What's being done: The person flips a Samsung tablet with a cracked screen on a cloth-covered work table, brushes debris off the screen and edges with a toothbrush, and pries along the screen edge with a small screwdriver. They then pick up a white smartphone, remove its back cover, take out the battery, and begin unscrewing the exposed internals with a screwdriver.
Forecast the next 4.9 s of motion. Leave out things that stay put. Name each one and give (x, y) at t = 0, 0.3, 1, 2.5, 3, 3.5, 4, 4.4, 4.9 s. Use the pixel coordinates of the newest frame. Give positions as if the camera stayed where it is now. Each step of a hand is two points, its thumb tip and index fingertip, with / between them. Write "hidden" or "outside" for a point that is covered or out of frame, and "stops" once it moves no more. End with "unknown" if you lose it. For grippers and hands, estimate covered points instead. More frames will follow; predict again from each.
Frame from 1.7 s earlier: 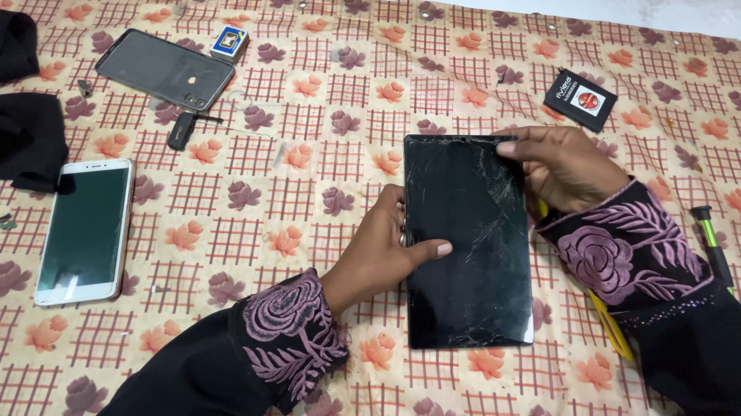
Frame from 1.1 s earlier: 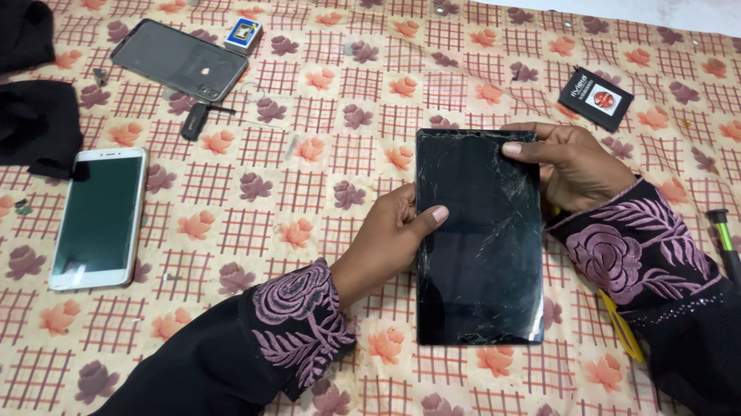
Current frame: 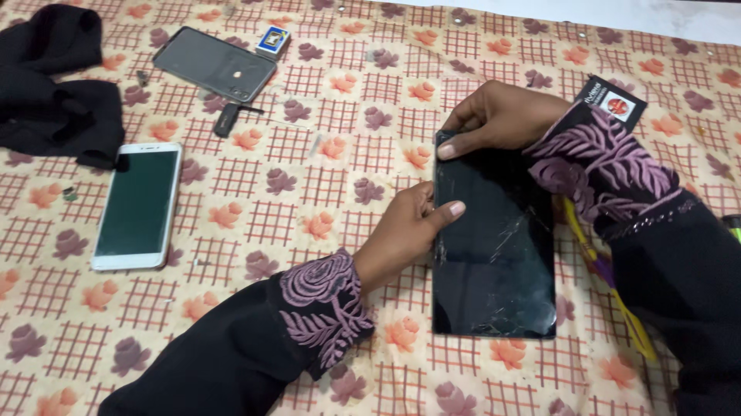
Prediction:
black tablet with cracked screen: (494, 233) (495, 234) (487, 237) (469, 222) (479, 238) (491, 244) (476, 238) (470, 236) (289, 223)
white smartphone: (139, 205) (139, 205) (139, 205) (139, 205) (139, 205) (139, 205) (139, 205) (143, 190) (107, 170)
left hand: (462, 205)/(462, 207) (466, 204)/(463, 203) (446, 199)/(445, 203) (412, 208)/(418, 182) (428, 219)/(433, 194) (428, 214)/(425, 179) (374, 209)/(383, 194) (195, 174)/(146, 150) (152, 158)/(98, 127)
right hand: (447, 153)/(445, 143) (450, 150)/(448, 145) (452, 367)/(459, 275) (552, 244)/(557, 206) (518, 232)/(496, 211) (515, 208)/(496, 202) (512, 214)/(499, 192) (512, 209)/(502, 188) (326, 185)/(327, 165)

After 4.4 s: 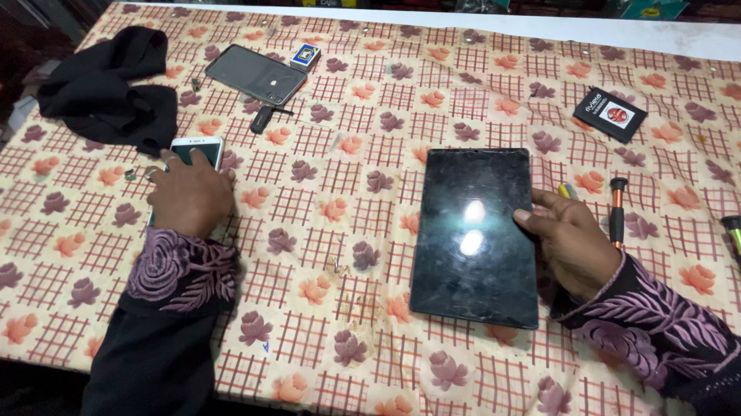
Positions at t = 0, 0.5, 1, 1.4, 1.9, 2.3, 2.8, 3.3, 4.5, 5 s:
black tablet with cracked screen: (476, 233) (309, 215) (226, 192) (171, 199) stops
white smartphone: (188, 179) (162, 158) (158, 149) (358, 185) (507, 223) (504, 225) (503, 224) (503, 220) (505, 220) (510, 208)
left hand: (230, 173)/(190, 151) (196, 155)/(154, 128) (194, 147)/(148, 115) (377, 193)/(362, 148) (483, 200)/(472, 162) (426, 202)/(431, 173) (451, 224)/(450, 190) (407, 215)/(427, 172) (463, 231)/(469, 215) (485, 232)/(486, 180)
right hand: (521, 215)/(513, 197) (345, 186)/(347, 170) (260, 163)/(273, 162) (422, 143)/(415, 138) (522, 192)/(520, 176) (508, 236)/(520, 193) (476, 274)/(512, 196) (465, 278)/(515, 201) (480, 263)/(519, 199) (502, 239)/(488, 211)

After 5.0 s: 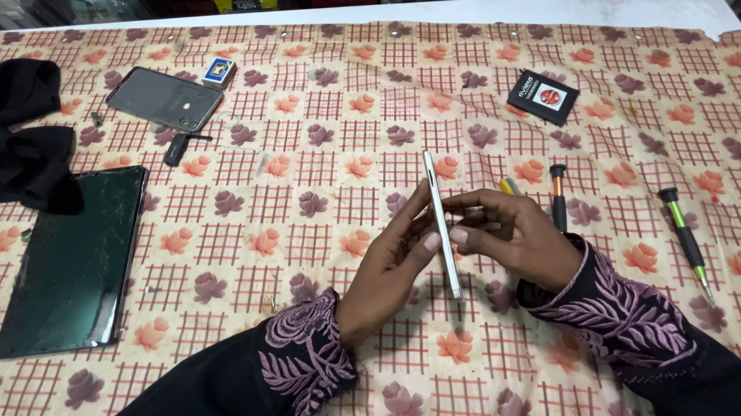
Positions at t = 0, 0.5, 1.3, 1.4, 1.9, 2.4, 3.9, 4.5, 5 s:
white smartphone: (441, 223) (437, 223) (438, 227) (438, 227) (447, 224) (449, 224) (440, 231) (441, 237) (442, 241)
left hand: (435, 237)/(431, 181) (434, 241)/(429, 191) (440, 255)/(431, 186) (439, 254)/(429, 187) (450, 258)/(438, 186) (453, 256)/(440, 186) (442, 249)/(431, 180) (444, 247)/(426, 174) (446, 244)/(429, 168)
right hand: (457, 238)/(442, 209) (452, 232)/(439, 200) (450, 224)/(435, 198) (452, 211)/(436, 188) (454, 171)/(433, 158) (456, 168)/(434, 166) (443, 183)/(428, 169) (444, 191)/(421, 169) (443, 192)/(419, 173)

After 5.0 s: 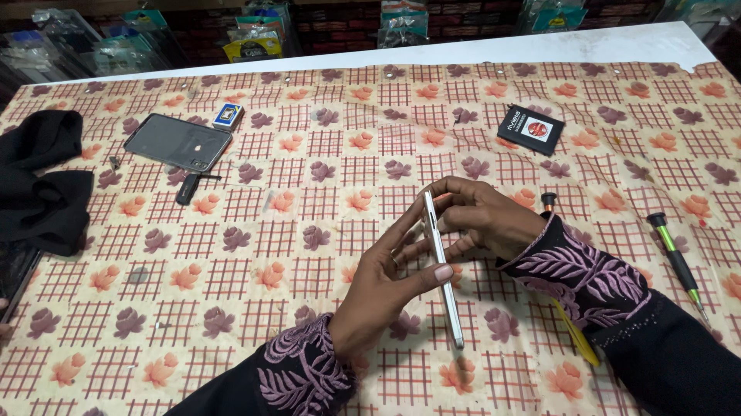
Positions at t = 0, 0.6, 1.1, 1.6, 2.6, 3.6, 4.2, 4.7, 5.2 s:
white smartphone: (443, 268) (445, 262) (446, 264) (446, 268) (453, 271) (450, 270) (445, 252) stops
left hand: (447, 272)/(428, 198) (444, 230)/(440, 191) (443, 235)/(440, 197) (443, 236)/(441, 193) (450, 246)/(445, 196) (446, 240)/(435, 191) (438, 224)/(430, 182) (442, 234)/(432, 180) (438, 233)/(425, 184)
right hand: (443, 221)/(419, 202) (449, 217)/(425, 199) (453, 218)/(427, 200) (459, 184)/(436, 192) (458, 191)/(442, 195) (454, 202)/(435, 191) (460, 262)/(432, 198) (460, 260)/(430, 201) (460, 298)/(433, 207)

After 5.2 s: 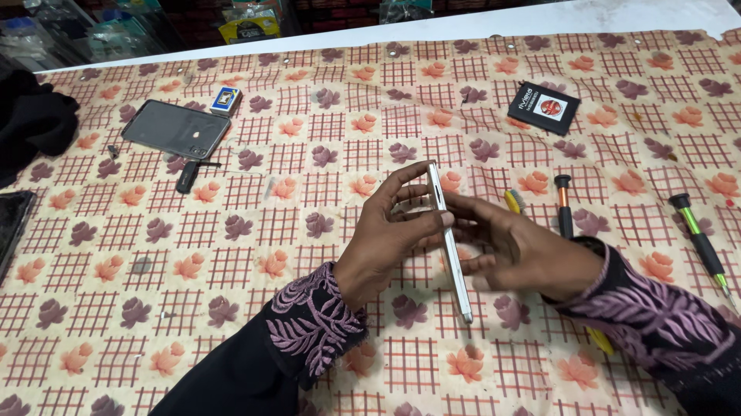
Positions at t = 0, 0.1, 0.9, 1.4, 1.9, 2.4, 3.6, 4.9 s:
white smartphone: (449, 240) (451, 241) (452, 239) (461, 237) (468, 241) (472, 247) (471, 249) (466, 256)
left hand: (445, 218)/(431, 167) (447, 219)/(432, 169) (450, 220)/(433, 168) (467, 230)/(441, 172) (482, 277)/(445, 173) (481, 290)/(454, 172) (484, 294)/(458, 173) (476, 281)/(454, 210)
right hand: (468, 284)/(439, 191) (480, 301)/(438, 207) (479, 313)/(445, 219) (493, 298)/(469, 214) (490, 313)/(460, 215) (491, 327)/(475, 207) (499, 318)/(473, 211) (500, 254)/(478, 195)

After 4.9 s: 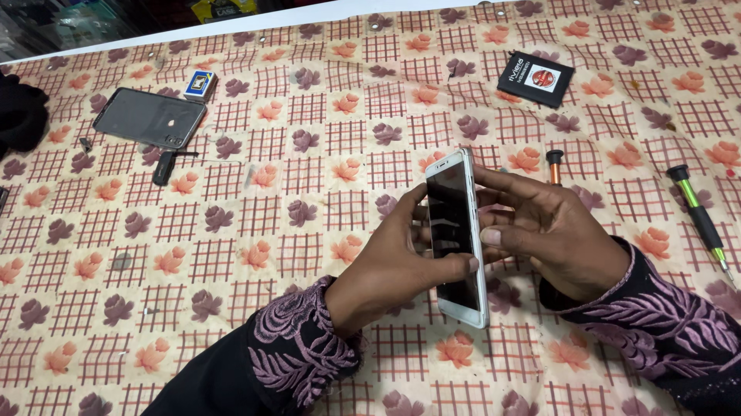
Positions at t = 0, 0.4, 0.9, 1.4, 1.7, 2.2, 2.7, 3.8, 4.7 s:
white smartphone: (457, 238) (462, 250) (465, 258) (459, 255) (459, 255) (462, 262) stops
left hand: (467, 264)/(445, 192) (471, 254)/(446, 209) (462, 221)/(442, 209) (449, 209)/(447, 205) (448, 206)/(444, 206) (453, 217)/(444, 223) (456, 221)/(444, 235) (465, 226)/(431, 199) (469, 224)/(447, 180)
right hand: (492, 236)/(469, 174) (485, 214)/(466, 171) (475, 214)/(438, 169) (465, 206)/(434, 167) (463, 205)/(432, 167) (476, 213)/(433, 173) (476, 212)/(433, 176) (483, 174)/(453, 162) (461, 184)/(442, 167)

